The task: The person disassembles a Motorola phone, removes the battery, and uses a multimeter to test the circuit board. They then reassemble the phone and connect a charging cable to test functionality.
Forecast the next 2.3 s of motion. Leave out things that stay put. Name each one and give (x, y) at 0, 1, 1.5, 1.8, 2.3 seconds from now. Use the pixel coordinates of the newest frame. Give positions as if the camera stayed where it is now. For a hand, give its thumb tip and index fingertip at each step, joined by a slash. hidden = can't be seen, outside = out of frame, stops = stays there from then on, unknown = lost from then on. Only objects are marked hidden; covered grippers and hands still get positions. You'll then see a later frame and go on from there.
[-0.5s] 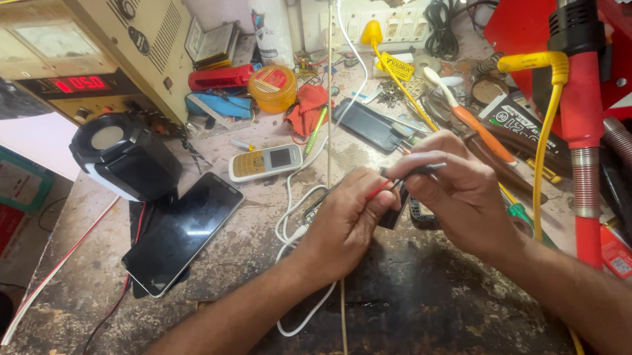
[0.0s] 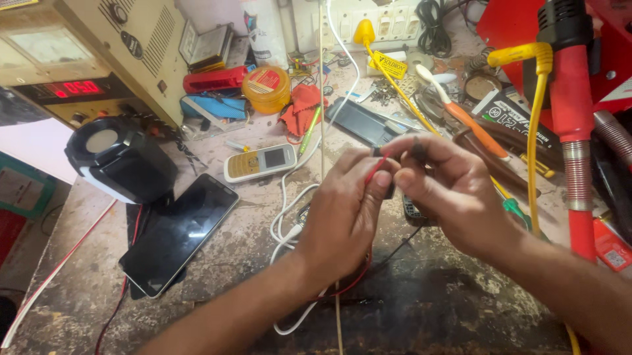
black phone battery: (383, 176) (355, 186) (360, 206) stops
red and black test leads: (393, 160) (417, 201) (402, 197) (397, 195) (397, 196)
left hand: (385, 173)/(395, 171) (358, 203)/(360, 186) (378, 221)/(365, 193) (376, 214)/(359, 195) (367, 203)/(360, 202)
right hand: (407, 175)/(392, 152) (408, 169)/(400, 174) (396, 192)/(380, 192) (394, 197)/(389, 187) (390, 202)/(388, 196)

